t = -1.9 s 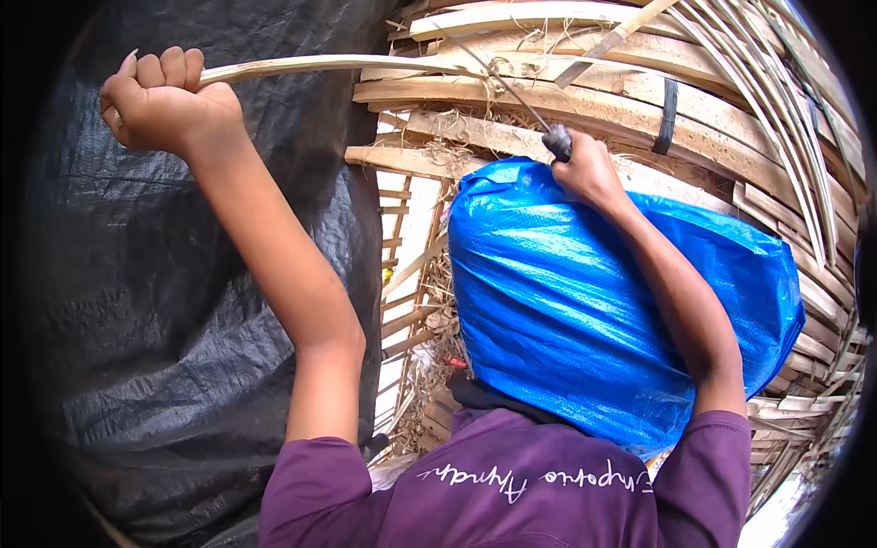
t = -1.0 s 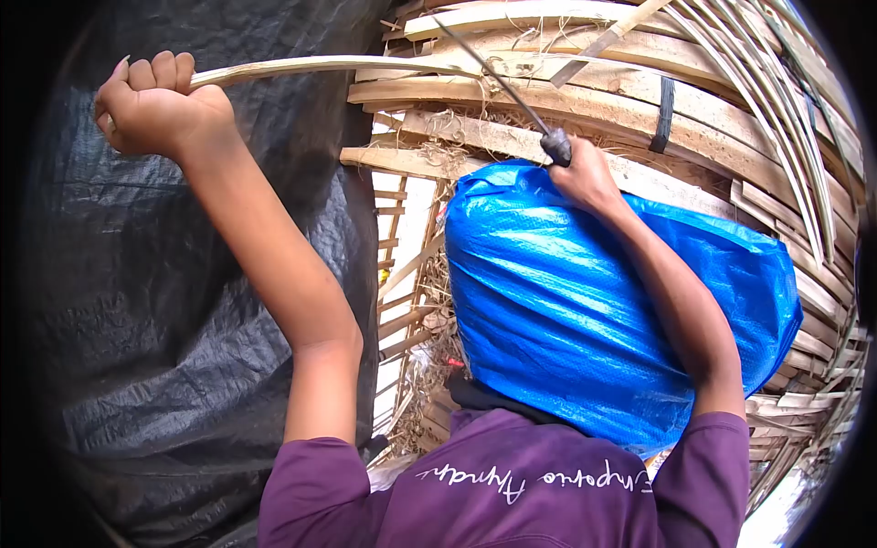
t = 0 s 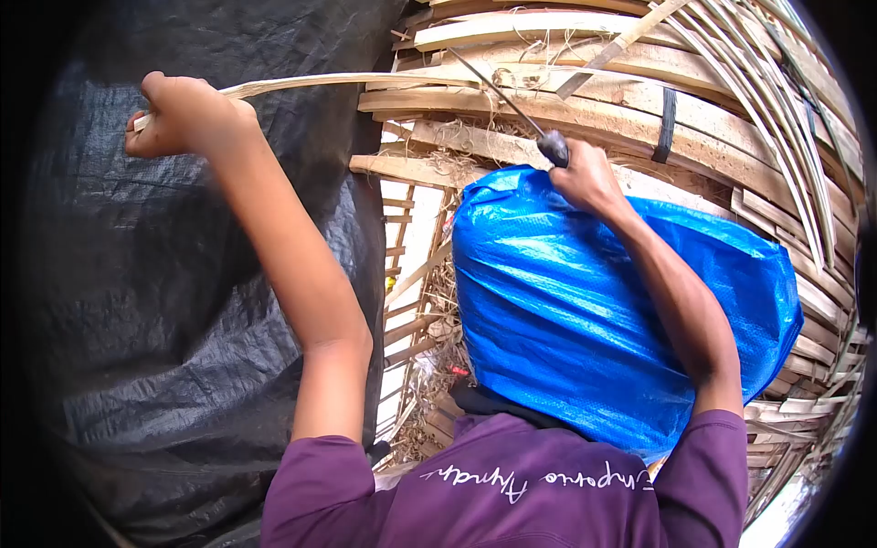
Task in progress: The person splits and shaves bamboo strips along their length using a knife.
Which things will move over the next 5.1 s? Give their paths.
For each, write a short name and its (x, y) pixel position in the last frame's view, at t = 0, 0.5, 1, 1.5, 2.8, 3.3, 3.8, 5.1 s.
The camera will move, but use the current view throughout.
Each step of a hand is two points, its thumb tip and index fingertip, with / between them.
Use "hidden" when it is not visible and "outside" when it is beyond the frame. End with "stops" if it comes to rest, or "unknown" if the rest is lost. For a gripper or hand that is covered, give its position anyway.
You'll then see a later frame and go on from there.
pale bamboo strip: (310, 79) (310, 86) (309, 76) (313, 94) (318, 111) (316, 104) (310, 99) (323, 158)
long knife with dark handle: (518, 110) (508, 82) (510, 88) (456, 73) (430, 128) (463, 122) (525, 120) (484, 121)
left hand: (162, 86)/(142, 113) (168, 89)/(151, 114) (163, 77)/(146, 100) (157, 99)/(140, 130) (163, 125)/(150, 154) (171, 124)/(158, 151) (169, 110)/(152, 138) (150, 248)/(163, 214)
right hand: (561, 171)/(560, 156) (559, 154)/(556, 140) (555, 163)/(549, 147) (517, 159)/(520, 148) (524, 181)/(521, 164) (539, 180)/(534, 163) (563, 176)/(566, 169) (566, 180)/(551, 156)

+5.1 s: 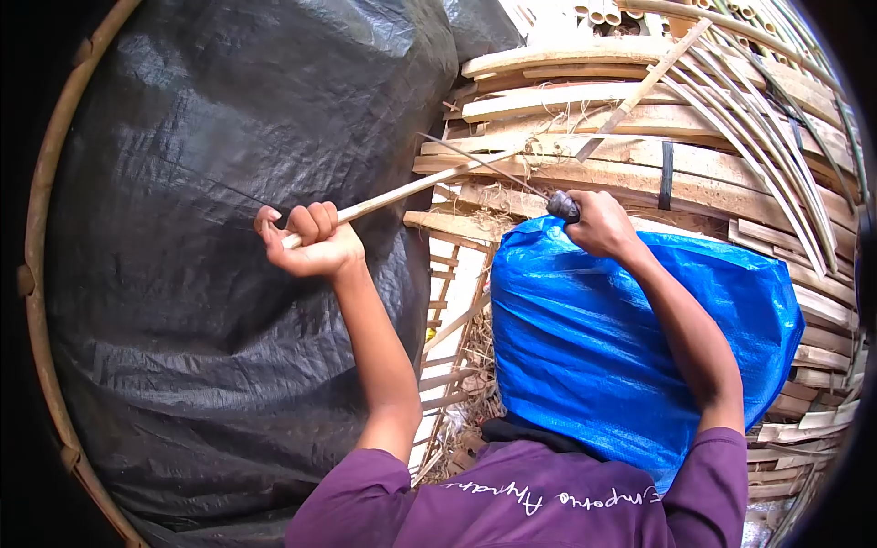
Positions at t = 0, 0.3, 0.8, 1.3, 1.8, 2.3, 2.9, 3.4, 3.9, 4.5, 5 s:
pale bamboo strip: (400, 193) (410, 183) (405, 190) (395, 190) (408, 191) (414, 189) (419, 187) (413, 191) (400, 190) (397, 181) (412, 177)
long knife with dark handle: (514, 179) (421, 206) (459, 200) (516, 189) (450, 198) (497, 184) (516, 179) (533, 177) (544, 176) (503, 178) (517, 176)
left hand: (261, 228)/(274, 209) (285, 223)/(283, 196) (291, 236)/(286, 210) (283, 231)/(278, 204) (294, 240)/(287, 222) (297, 241)/(294, 225) (295, 243)/(291, 225) (298, 243)/(295, 226) (290, 238)/(287, 222) (278, 210)/(274, 194) (284, 210)/(282, 193)
right hand: (577, 224)/(566, 207) (511, 245)/(504, 234) (536, 235)/(527, 229) (578, 231)/(569, 222) (523, 231)/(514, 224) (551, 228)/(544, 219) (570, 222)/(568, 212) (582, 216)/(578, 204) (591, 217)/(592, 208) (566, 222)/(560, 212) (573, 224)/(573, 218)

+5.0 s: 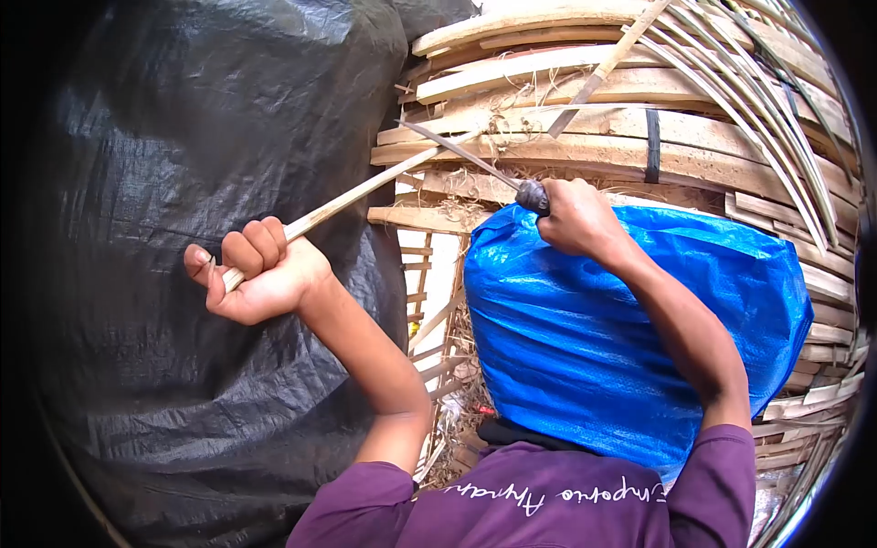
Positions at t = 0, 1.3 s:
pale bamboo strip: (351, 196) (284, 222)
long knife with dark handle: (482, 164) (529, 157)
left hand: (208, 268)/(203, 249) (154, 310)/(151, 300)
right hand: (554, 215)/(553, 207) (579, 205)/(576, 189)

